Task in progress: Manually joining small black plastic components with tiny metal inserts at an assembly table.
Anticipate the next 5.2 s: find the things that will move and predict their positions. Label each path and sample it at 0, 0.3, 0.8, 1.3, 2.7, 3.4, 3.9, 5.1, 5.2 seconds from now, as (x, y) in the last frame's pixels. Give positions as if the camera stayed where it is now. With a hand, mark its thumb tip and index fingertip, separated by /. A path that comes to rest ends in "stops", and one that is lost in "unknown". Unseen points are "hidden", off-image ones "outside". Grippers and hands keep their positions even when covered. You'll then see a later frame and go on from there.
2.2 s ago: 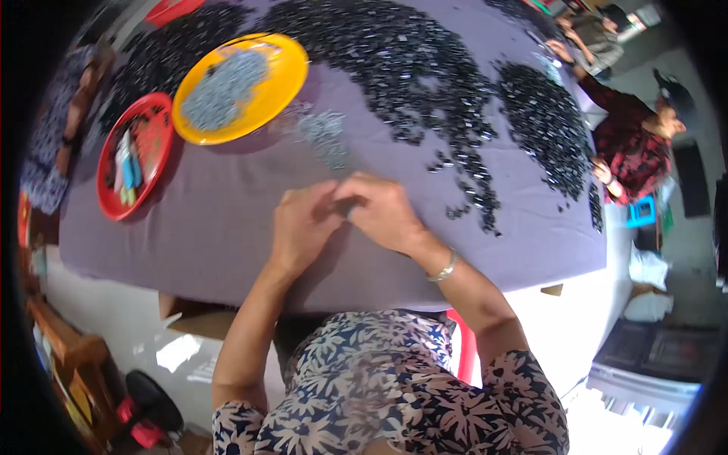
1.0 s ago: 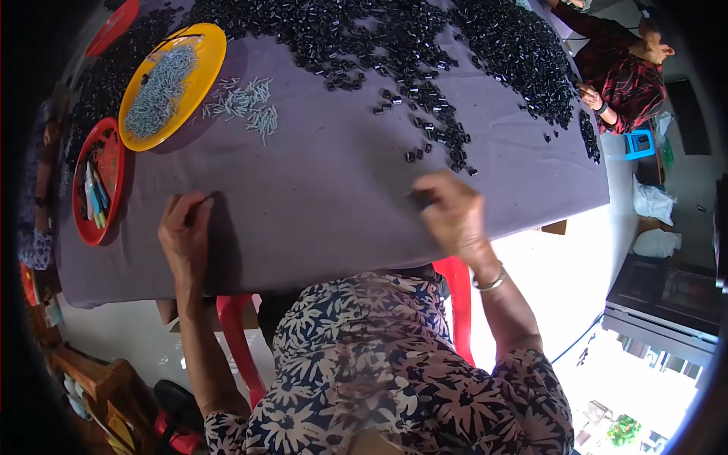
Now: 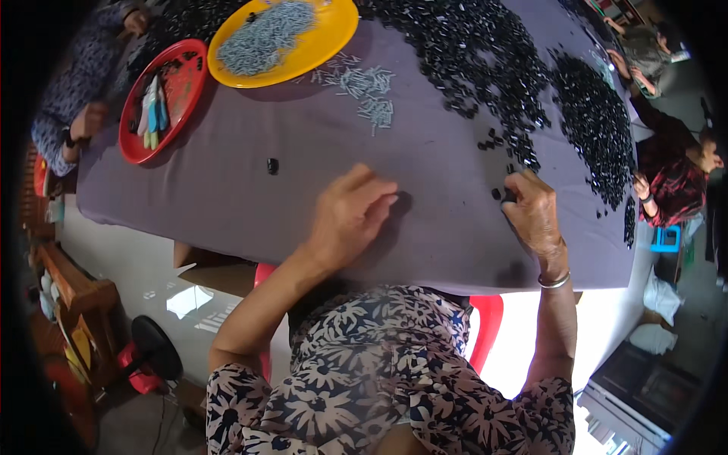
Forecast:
small black plastic clip: hidden hidden (377, 173) hidden hidden hidden (362, 168) stops
left hand: (383, 194)/(387, 184) (395, 205)/(399, 189) (373, 182)/(371, 163) (368, 177)/(370, 166) (382, 159)/(375, 143) (371, 128)/(359, 120) (355, 182)/(354, 161) (368, 169)/(371, 159) (369, 168)/(371, 159)
right hand: (514, 200)/(507, 182) (488, 181)/(481, 163) (397, 172)/(385, 162) (398, 130)/(395, 123) (392, 139)/(387, 139) (411, 129)/(406, 124) (419, 141)/(397, 133) (390, 168)/(357, 137) (389, 171)/(357, 138)

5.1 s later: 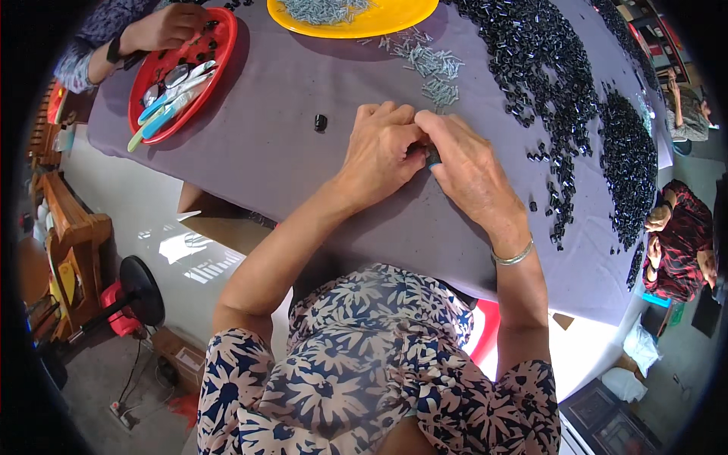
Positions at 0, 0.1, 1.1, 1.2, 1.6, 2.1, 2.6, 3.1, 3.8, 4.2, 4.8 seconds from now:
small black plastic clip: (416, 148) (421, 148) (421, 146) (421, 147) (428, 146) (432, 149) (427, 147) (423, 146) (422, 147) (429, 145) (429, 147)
left hand: (418, 151)/(424, 142) (419, 151)/(425, 142) (408, 148)/(414, 141) (408, 150)/(414, 140) (413, 152)/(418, 142) (421, 152)/(423, 143) (422, 155)/(424, 147) (423, 155)/(423, 148) (424, 156)/(438, 131) (421, 155)/(437, 122) (413, 165)/(428, 127)
right hand: (443, 156)/(423, 116) (442, 159)/(422, 117) (434, 151)/(427, 137) (445, 149)/(433, 133) (560, 165)/(554, 149) (551, 166)/(549, 152) (460, 156)/(445, 137) (453, 158)/(434, 143) (448, 160)/(435, 148) (445, 155)/(436, 149) (428, 155)/(413, 148)

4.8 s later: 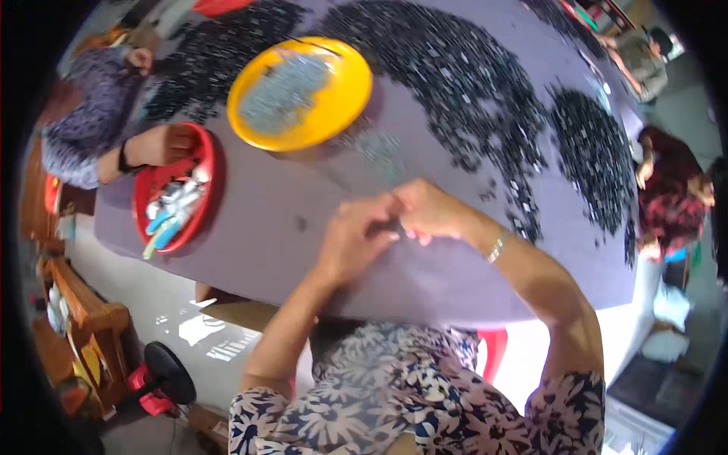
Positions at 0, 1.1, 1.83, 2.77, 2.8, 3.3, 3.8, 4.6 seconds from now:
small black plastic clip: (394, 224) (303, 225) stops
small black plastic clip: hidden hidden (394, 234) (386, 221) (386, 221) (383, 223) (368, 223) (389, 230)
left hand: (387, 239)/(390, 206) (384, 244)/(385, 230) (388, 240)/(391, 228) (382, 225)/(386, 219) (383, 225)/(386, 219) (380, 227)/(382, 220) (364, 226)/(368, 216) (383, 233)/(385, 223)
right hand: (397, 227)/(384, 224) (482, 218)/(477, 211) (423, 212)/(410, 198) (395, 212)/(390, 212) (394, 213)/(390, 212) (388, 221)/(390, 218) (379, 228)/(375, 215) (509, 245)/(502, 233)

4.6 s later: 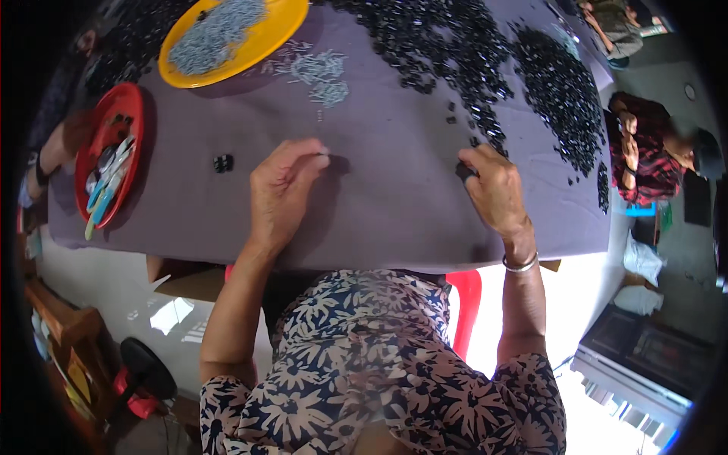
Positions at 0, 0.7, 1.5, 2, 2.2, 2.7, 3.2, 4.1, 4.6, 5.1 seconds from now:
small black plastic clip: (328, 156) (334, 162) (327, 163) (324, 164) (327, 160) (327, 169) (291, 164) (232, 159) stops
small black plastic clip: hidden hidden hidden hidden hidden hidden hidden (345, 166) (308, 162) (315, 156)
left hand: (320, 160)/(322, 147) (332, 168)/(331, 158) (330, 169)/(332, 158) (332, 172)/(332, 124) (333, 172)/(332, 128) (335, 185)/(339, 139) (274, 157)/(271, 148) (355, 185)/(344, 151) (312, 171)/(304, 152) (314, 165)/(309, 151)
right hand: (473, 170)/(463, 156) (353, 151)/(344, 144) (354, 161)/(340, 153) (355, 169)/(342, 158) (347, 161)/(340, 151) (353, 166)/(343, 164) (407, 161)/(390, 143) (367, 181)/(348, 163) (342, 118)/(338, 111) (328, 137)/(321, 138)

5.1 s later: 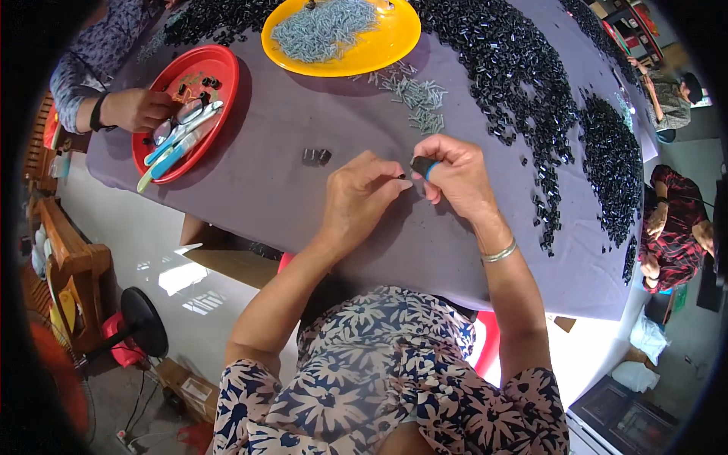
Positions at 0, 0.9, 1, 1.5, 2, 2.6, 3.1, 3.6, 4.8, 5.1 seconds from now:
small black plastic clip: (404, 177) (401, 178) (397, 179) (402, 182) (403, 180) (403, 183) (399, 181) (412, 187) stops
left hand: (401, 185)/(399, 171) (393, 186)/(397, 176) (387, 186)/(391, 176) (394, 188)/(392, 178) (394, 188)/(393, 177) (393, 188)/(392, 179) (391, 185)/(389, 175) (404, 192)/(403, 181) (408, 194)/(408, 183) (408, 196)/(408, 186)
right hand: (419, 164)/(414, 163) (413, 188)/(407, 173) (409, 188)/(401, 171) (523, 182)/(515, 162) (539, 200)/(547, 182) (573, 233)/(571, 224) (554, 260)/(550, 250) (507, 201)/(506, 196) (505, 203)/(503, 194) (441, 191)/(430, 178)

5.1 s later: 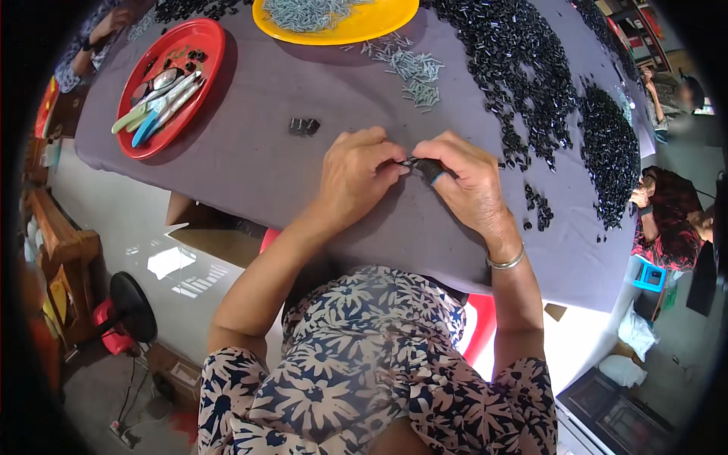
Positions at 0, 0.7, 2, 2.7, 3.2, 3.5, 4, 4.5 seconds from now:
small black plastic clip: (406, 163) (397, 164) (377, 155) (390, 157) (355, 137) (332, 124) stops
small black plastic clip: hidden hidden hidden hidden hidden hidden (458, 201) (402, 149)
left hand: (398, 170)/(399, 158) (386, 175)/(391, 166) (369, 177)/(379, 124) (378, 161)/(379, 146) (324, 125)/(325, 114) (383, 155)/(389, 144) (441, 207)/(448, 187) (397, 156)/(400, 142)
right hand: (434, 165)/(423, 150) (413, 175)/(403, 162) (389, 170)/(387, 160) (480, 204)/(477, 183) (536, 224)/(533, 205) (530, 218)/(529, 202) (467, 202)/(470, 194) (453, 132)/(441, 114)

